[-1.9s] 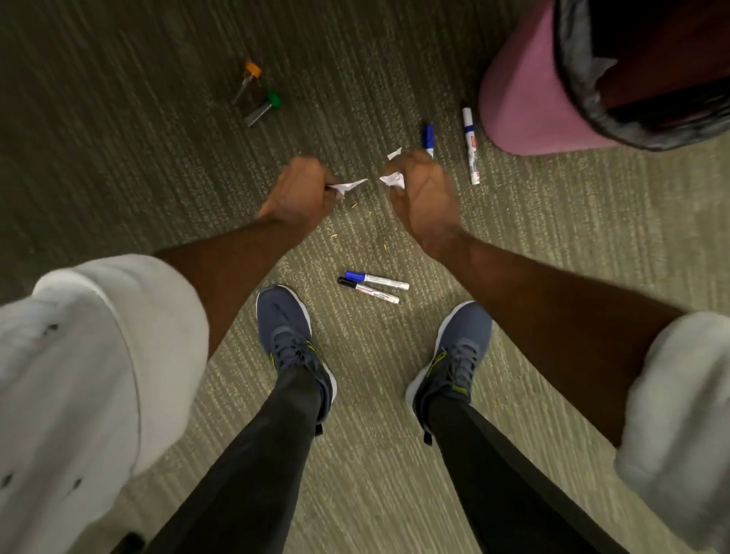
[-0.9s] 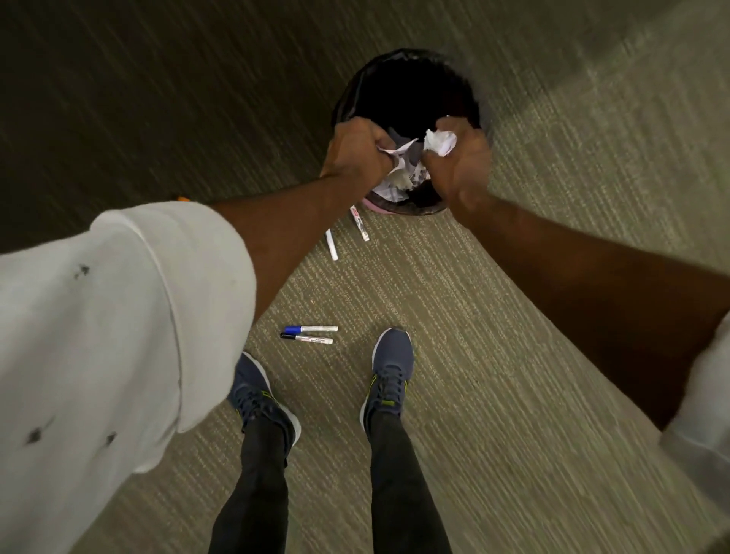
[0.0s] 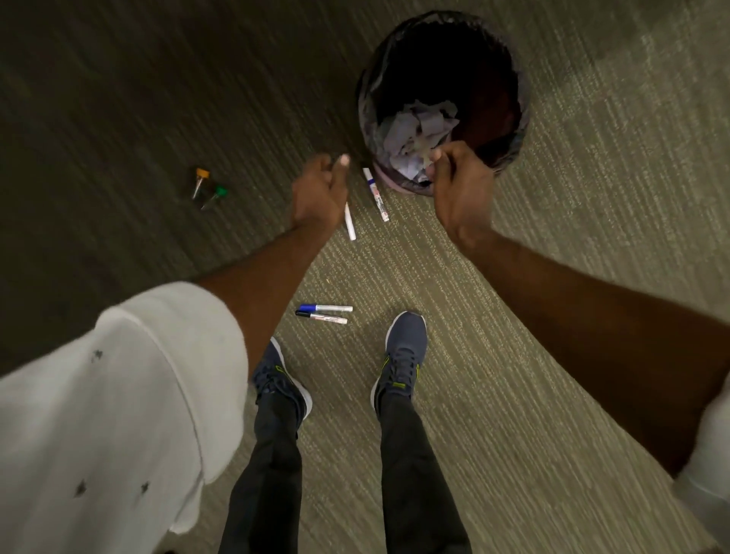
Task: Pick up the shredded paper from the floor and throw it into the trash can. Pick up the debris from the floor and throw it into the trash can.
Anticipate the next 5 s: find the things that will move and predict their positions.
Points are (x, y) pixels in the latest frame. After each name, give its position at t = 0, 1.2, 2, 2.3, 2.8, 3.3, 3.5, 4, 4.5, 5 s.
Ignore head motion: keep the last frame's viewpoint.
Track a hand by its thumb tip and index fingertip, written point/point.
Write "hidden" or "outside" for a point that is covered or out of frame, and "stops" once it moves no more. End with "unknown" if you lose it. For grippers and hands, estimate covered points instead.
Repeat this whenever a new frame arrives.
left hand: (346, 158)/(336, 170) (276, 274)/(267, 270) (281, 281)/(281, 282) (279, 279)/(279, 274) (273, 272)/(275, 274) (273, 274)/(275, 276) (275, 277)/(276, 278) (292, 256)/(294, 260) (400, 132)/(410, 132) (426, 130)/(423, 117)
right hand: (445, 151)/(434, 162) (294, 257)/(291, 250) (288, 249)/(288, 250) (287, 250)/(289, 248) (274, 240)/(274, 239) (272, 236)/(279, 234) (296, 247)/(301, 246) (322, 249)/(325, 247) (455, 144)/(441, 147) (499, 144)/(473, 126)

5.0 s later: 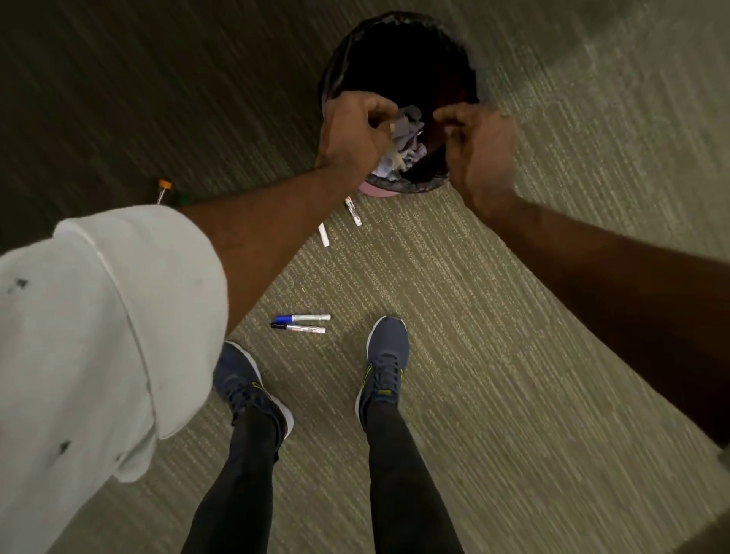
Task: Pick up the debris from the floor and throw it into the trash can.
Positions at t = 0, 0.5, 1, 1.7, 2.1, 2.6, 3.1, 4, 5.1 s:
left hand: (391, 122)/(387, 109) (306, 161)/(305, 153) (251, 275)/(252, 273) (286, 273)/(282, 279) (285, 267)/(285, 269) (271, 265)/(273, 268) (302, 182)/(303, 183) (379, 96)/(387, 78) (291, 306)/(281, 312)
right hand: (462, 131)/(436, 116) (392, 185)/(388, 187) (310, 296)/(307, 299) (302, 291)/(304, 291) (300, 290)/(305, 288) (317, 285)/(317, 284) (325, 211)/(321, 205) (438, 120)/(425, 111) (322, 259)/(326, 247)

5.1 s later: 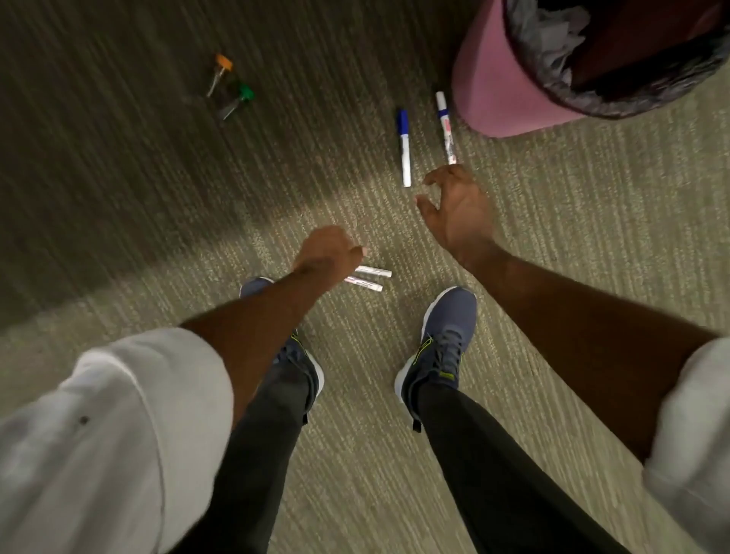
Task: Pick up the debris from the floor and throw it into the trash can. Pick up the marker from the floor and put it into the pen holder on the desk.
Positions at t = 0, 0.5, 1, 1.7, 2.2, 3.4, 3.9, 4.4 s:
pair of markers with blue and black caps: (365, 276) (365, 276) (350, 269) (340, 267) (307, 217) hidden hidden hidden
pair of markers with blue and white caps: (425, 139) (425, 139) (407, 139) (407, 200) (401, 171) hidden hidden hidden
left hand: (365, 250)/(348, 255) (373, 260)/(364, 286) (358, 258)/(362, 275) (354, 263)/(347, 272) (331, 218)/(329, 227) unknown
right hand: (422, 196)/(428, 181) (391, 172)/(435, 133) (419, 149)/(427, 127) (406, 211)/(413, 203) (405, 193)/(405, 185) unknown

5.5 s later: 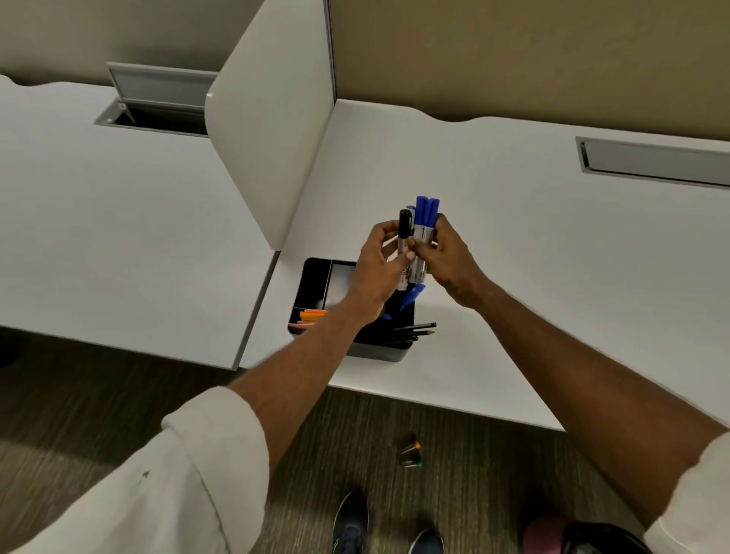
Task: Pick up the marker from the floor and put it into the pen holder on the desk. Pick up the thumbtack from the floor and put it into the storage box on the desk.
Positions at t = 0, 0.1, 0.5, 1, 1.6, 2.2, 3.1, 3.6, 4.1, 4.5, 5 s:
pair of markers with blue and black caps: (409, 238) (409, 241) (403, 251) (399, 260) stops
pair of markers with blue and white caps: (424, 235) (423, 238) (420, 247) (413, 262) (408, 260) stops
clear thumbtack tube with orange cap: (412, 447) (412, 447) (412, 447) (412, 447) (412, 447) (412, 447) (412, 447) (412, 447) (412, 447) (416, 455) (422, 468)
clear thumbtack tube with green cap: (413, 464) (413, 464) (413, 464) (413, 464) (413, 464) (413, 464) (413, 464) (413, 464) (413, 464) (416, 466) (433, 485)
left hand: (411, 253)/(403, 227) (408, 259)/(404, 231) (399, 267)/(394, 237) (397, 278)/(404, 236) (408, 259)/(400, 232) (469, 343)/(447, 291) outside/(456, 510) (419, 518)/(417, 489) (418, 475)/(413, 457) (417, 454)/(423, 441) (415, 472)/(423, 460)
right hand: (409, 237)/(413, 219) (407, 242)/(410, 221) (403, 256)/(409, 235) (408, 266)/(410, 249) (443, 272)/(446, 252) (492, 337)/(509, 297) outside/(534, 518) (446, 538)/(459, 511) (425, 489)/(428, 469) (420, 472)/(420, 454) (432, 491)/(433, 479)

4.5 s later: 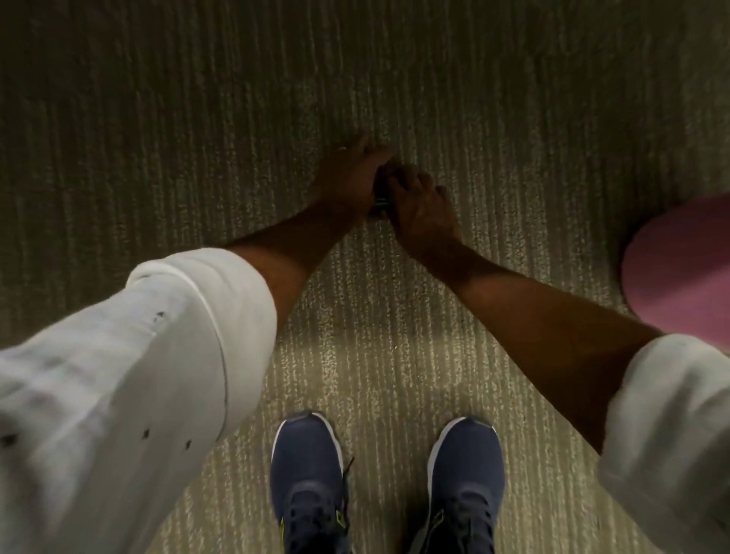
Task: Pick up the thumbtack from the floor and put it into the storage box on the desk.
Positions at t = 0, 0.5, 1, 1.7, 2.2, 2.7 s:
clear thumbtack tube with orange cap: (372, 145) (378, 118) hidden hidden hidden hidden
clear thumbtack tube with green cap: (382, 202) (426, 147) hidden hidden hidden hidden
left hand: (379, 175)/(388, 145) (357, 134)/(375, 85) unknown
right hand: (393, 208)/(387, 175) (424, 163)/(420, 128) unknown

